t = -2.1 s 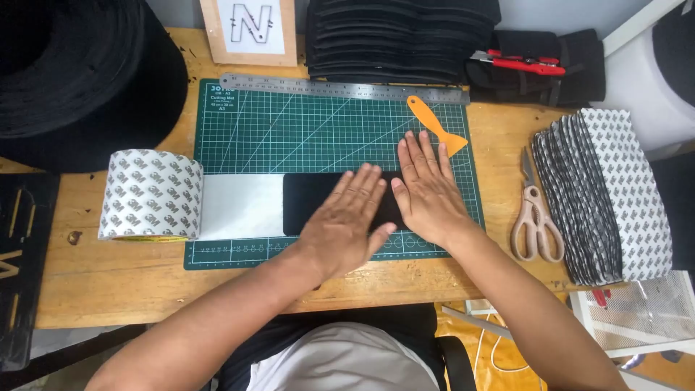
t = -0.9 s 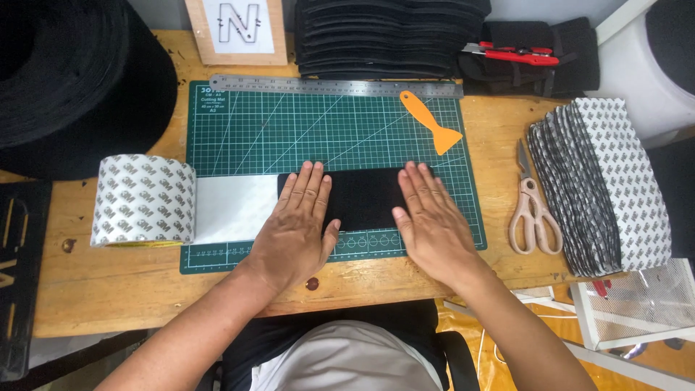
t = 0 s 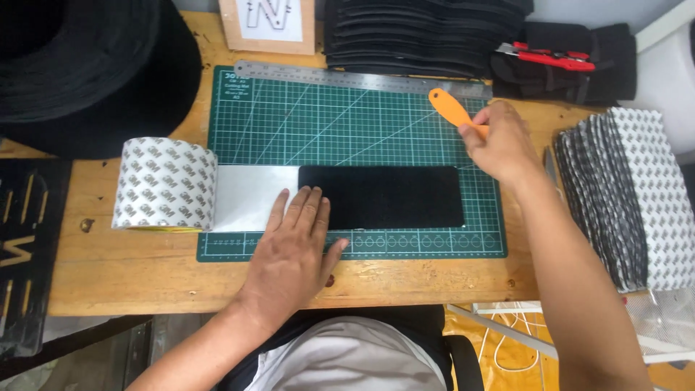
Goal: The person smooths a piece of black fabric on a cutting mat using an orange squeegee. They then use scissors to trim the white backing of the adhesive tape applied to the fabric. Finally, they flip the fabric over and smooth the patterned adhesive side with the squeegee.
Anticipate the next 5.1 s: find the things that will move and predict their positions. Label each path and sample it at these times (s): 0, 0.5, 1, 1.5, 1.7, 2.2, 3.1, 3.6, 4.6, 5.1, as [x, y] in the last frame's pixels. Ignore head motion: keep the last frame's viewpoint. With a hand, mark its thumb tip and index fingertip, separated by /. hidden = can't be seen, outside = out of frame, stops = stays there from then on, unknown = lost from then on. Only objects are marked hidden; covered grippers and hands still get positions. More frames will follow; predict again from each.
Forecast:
orange plastic squeegee: [459, 117] [369, 154] [341, 156] [479, 155] [492, 155] [379, 201] [508, 196] [485, 155] [324, 224] [323, 221]
left hand: [350, 245]/[328, 205] [342, 229]/[320, 196] [334, 225]/[318, 200] [323, 219]/[317, 200] [316, 214]/[317, 199] [319, 213]/[317, 198] [301, 219]/[330, 191] [401, 241]/[405, 223] [379, 280]/[341, 238] [377, 280]/[339, 232]
right hand: [464, 131]/[475, 125] [359, 166]/[364, 149] [325, 167]/[330, 162] [459, 168]/[456, 174] [474, 166]/[470, 160] [358, 210]/[367, 207] [484, 202]/[478, 199] [468, 164]/[471, 173] [340, 220]/[312, 204] [341, 217]/[310, 198]

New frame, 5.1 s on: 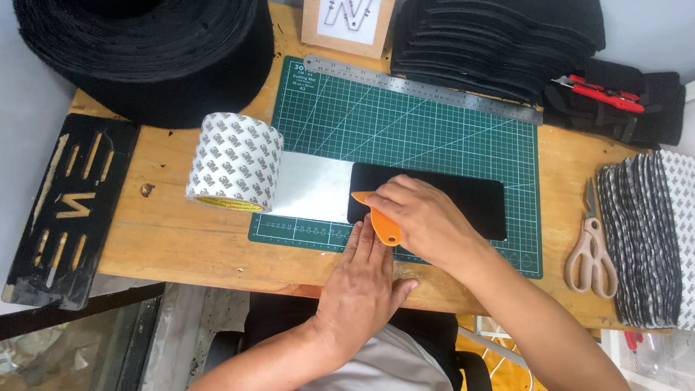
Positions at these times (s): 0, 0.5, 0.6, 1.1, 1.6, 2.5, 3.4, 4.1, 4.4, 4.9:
orange plastic squeegee: [379, 217] [376, 234] [378, 232] [385, 239] [421, 248] [380, 160] [386, 154] [454, 158] [502, 171] [532, 176]
left hand: [420, 283]/[386, 232] [414, 284]/[384, 239] [410, 284]/[382, 244] [351, 231]/[380, 189] [355, 231]/[370, 217] [396, 253]/[380, 231] [401, 239]/[382, 207] [404, 233]/[381, 207] [403, 235]/[382, 208] [398, 234]/[383, 208]
right hand: [391, 216]/[366, 195] [390, 235]/[354, 216] [392, 235]/[354, 215] [373, 238]/[372, 234] [418, 248]/[404, 241] [368, 180]/[376, 181] [371, 170]/[378, 176] [439, 165]/[442, 180] [484, 179]/[485, 197] [506, 182]/[497, 197]

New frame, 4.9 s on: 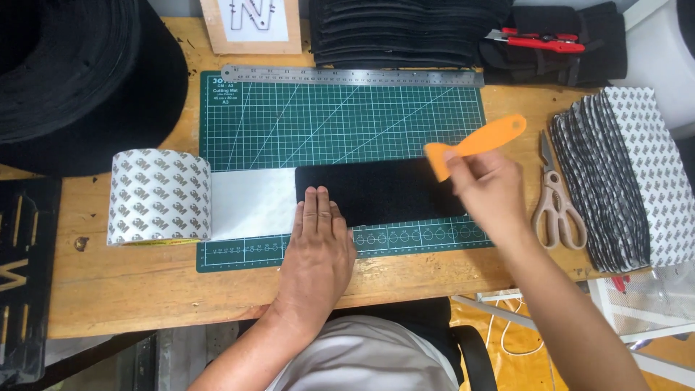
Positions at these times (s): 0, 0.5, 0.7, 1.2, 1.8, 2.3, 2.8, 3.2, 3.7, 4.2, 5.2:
orange plastic squeegee: [471, 147] [400, 182] [451, 185] [506, 182] [477, 151] [326, 168] [429, 119] [445, 132] stops
beige-handled scissors: [555, 193] [555, 193] [555, 193] [555, 193] [555, 193] [555, 193] [555, 193] [552, 195] [549, 196] [549, 217] [367, 307]
left hand: [351, 233]/[333, 208] [348, 233]/[332, 208] [347, 234]/[332, 208] [342, 239]/[333, 210] [335, 241]/[332, 212] [342, 247]/[333, 211] [334, 249]/[333, 215] [345, 250]/[334, 219] [344, 253]/[333, 221] [342, 257]/[334, 221] [239, 202]/[268, 207]
right hand: [449, 157]/[446, 173] [384, 198]/[389, 197] [434, 198]/[434, 195] [485, 189]/[483, 196] [456, 167]/[458, 177] [315, 186]/[323, 188] [450, 126]/[425, 98] [516, 123]/[522, 112] [531, 226]/[556, 216] [536, 249]/[559, 219] [373, 367]/[357, 316]

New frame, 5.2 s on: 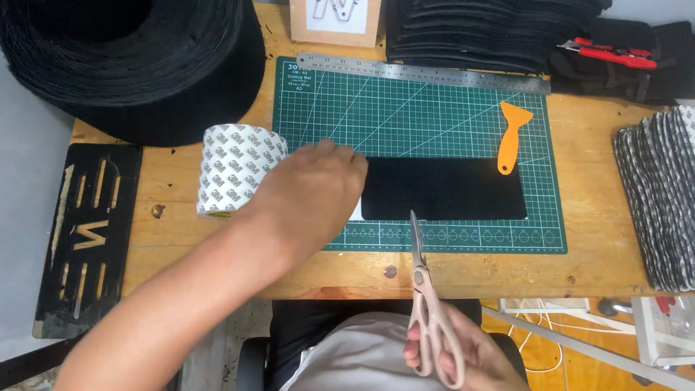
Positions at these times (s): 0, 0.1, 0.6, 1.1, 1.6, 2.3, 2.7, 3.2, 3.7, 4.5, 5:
beige-handled scissors: [426, 299] [422, 302] [399, 312] [388, 309] [382, 307] [368, 295] [365, 279] [359, 263] [355, 259] stops
white patterned adhesive tape roll: [241, 169] [241, 169] [241, 169] [241, 169] [233, 165] [223, 165] [221, 162] [217, 162] stops
left hand: [317, 184]/[341, 191] [316, 178]/[343, 187] [332, 162]/[350, 152] [335, 160]/[336, 171] [337, 150]/[335, 163] [327, 149]/[323, 160] [334, 148]/[327, 159] [343, 146]/[331, 155] [340, 146]/[321, 149] [341, 143]/[337, 150] [336, 144]/[341, 149]
right hand: [438, 357]/[414, 307] [435, 365]/[412, 306] [409, 346]/[383, 308] [395, 343]/[376, 303] [389, 336]/[365, 325] [372, 320]/[361, 302] [365, 301]/[357, 288] [361, 286]/[353, 273] [358, 282]/[348, 267] [357, 279]/[348, 263] [362, 276]/[347, 273]

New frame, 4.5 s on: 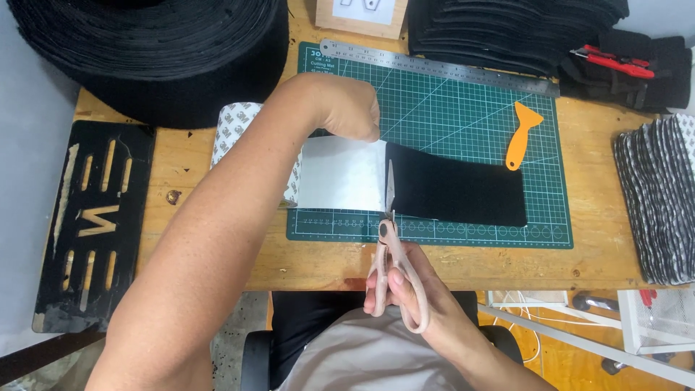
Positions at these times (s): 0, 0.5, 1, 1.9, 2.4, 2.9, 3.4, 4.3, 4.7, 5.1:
beige-handled scissors: [391, 248] [393, 246] [392, 246] [395, 241] [395, 237] [395, 236] [395, 231] [397, 223] [396, 221] [398, 214]
right hand: [392, 271]/[375, 256] [398, 268]/[375, 266] [395, 271]/[376, 270] [400, 261]/[380, 258] [403, 258]/[382, 249] [400, 258]/[382, 253] [400, 253]/[383, 248] [399, 246]/[385, 235] [397, 246]/[383, 237] [398, 235]/[385, 227]

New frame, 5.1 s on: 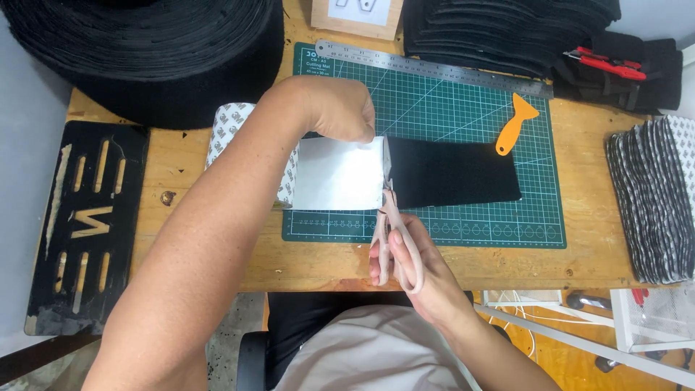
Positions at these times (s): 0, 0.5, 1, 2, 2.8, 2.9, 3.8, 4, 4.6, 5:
beige-handled scissors: [393, 215] [393, 211] [394, 209] [395, 204] [394, 198] [394, 198] [395, 192] [395, 191] [395, 187] [404, 179]
right hand: [393, 236]/[380, 228] [393, 232]/[382, 225] [393, 230]/[384, 225] [397, 224]/[390, 225] [397, 219]/[388, 216] [397, 218]/[387, 216] [397, 212]/[388, 210] [396, 212]/[390, 212] [397, 209]/[390, 209] [403, 200]/[395, 198]

